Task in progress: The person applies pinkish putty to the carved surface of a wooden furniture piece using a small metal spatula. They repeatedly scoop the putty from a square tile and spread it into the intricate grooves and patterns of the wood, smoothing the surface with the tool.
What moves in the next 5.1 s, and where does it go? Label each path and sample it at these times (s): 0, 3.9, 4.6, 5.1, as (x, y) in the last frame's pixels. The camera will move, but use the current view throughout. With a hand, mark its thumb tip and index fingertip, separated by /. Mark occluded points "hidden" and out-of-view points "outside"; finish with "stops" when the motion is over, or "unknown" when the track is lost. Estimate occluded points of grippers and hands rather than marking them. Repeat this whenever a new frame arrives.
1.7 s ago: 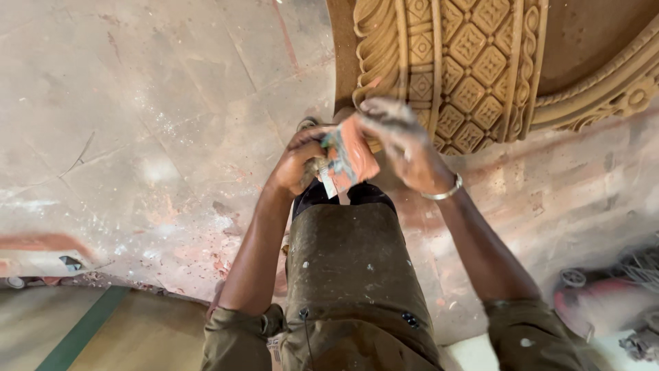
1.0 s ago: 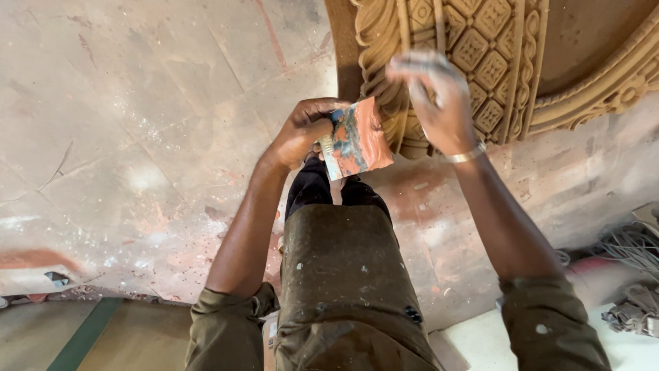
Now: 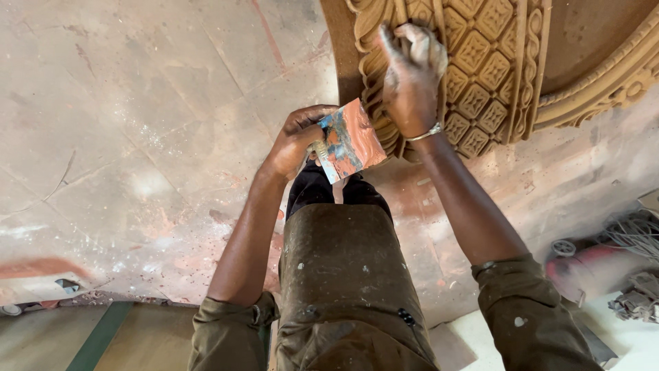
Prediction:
putty-covered metal spatula: (350, 141) (369, 48) (376, 69) (394, 98)
left hand: (319, 137)/(342, 117) (334, 56)/(347, 22) (345, 75)/(360, 45) (363, 102)/(379, 74)

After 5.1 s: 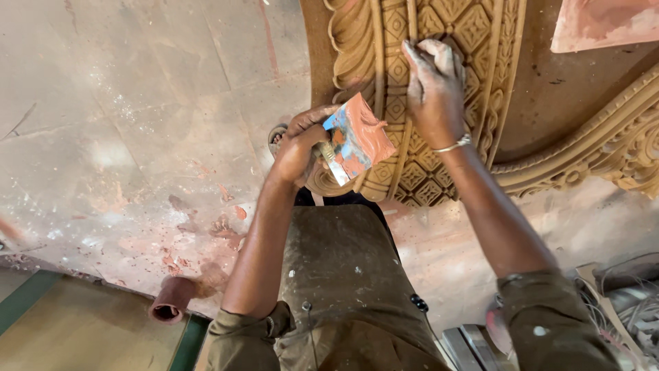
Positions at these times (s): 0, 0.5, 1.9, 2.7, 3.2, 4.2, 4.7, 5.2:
putty-covered metal spatula: (355, 138) (358, 152) (338, 202) (325, 208) (328, 237) (351, 262) (357, 265) (367, 259)
left hand: (326, 135)/(345, 113) (329, 150)/(349, 127) (318, 189)/(342, 178) (307, 195)/(334, 184) (311, 222)/(332, 215) (335, 251)/(354, 243) (343, 254)/(362, 243) (352, 246)/(373, 238)
right hand: (417, 71)/(407, 46) (418, 77)/(410, 43) (381, 192)/(369, 173) (390, 158)/(398, 135) (393, 218)/(391, 202) (431, 235)/(434, 217) (442, 230)/(435, 215) (457, 207)/(456, 191)

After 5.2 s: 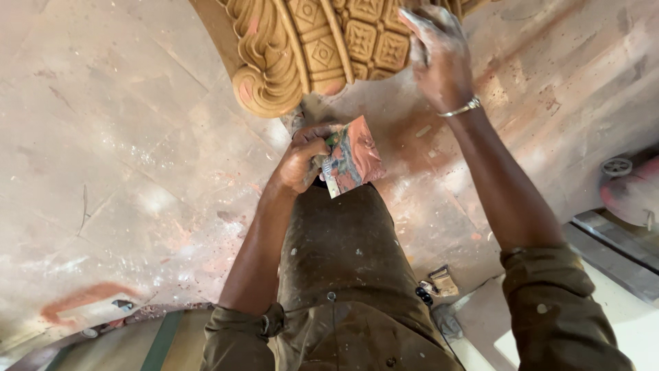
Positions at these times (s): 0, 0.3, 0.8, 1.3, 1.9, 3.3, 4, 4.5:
putty-covered metal spatula: (351, 157) (345, 140) (335, 106) (345, 71) (351, 48) outside outside outside
left hand: (326, 149)/(347, 130) (318, 130)/(338, 110) (303, 93)/(325, 75) (319, 60)/(339, 35) (322, 38)/(339, 14) outside outside outside
right hand: (421, 36)/(404, 13) (397, 7)/outside (404, 9)/outside (422, 20)/(380, 3) outside/(371, 2) outside outside outside

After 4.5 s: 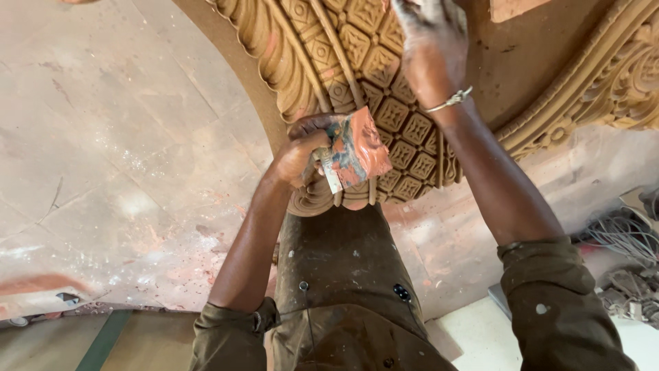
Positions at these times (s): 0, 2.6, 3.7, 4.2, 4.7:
putty-covered metal spatula: (355, 150) (328, 115) (387, 106) (382, 111) (400, 121)
left hand: (329, 140)/(348, 121) (297, 109)/(316, 88) (355, 106)/(372, 78) (350, 110)/(365, 84) (367, 119)/(381, 96)

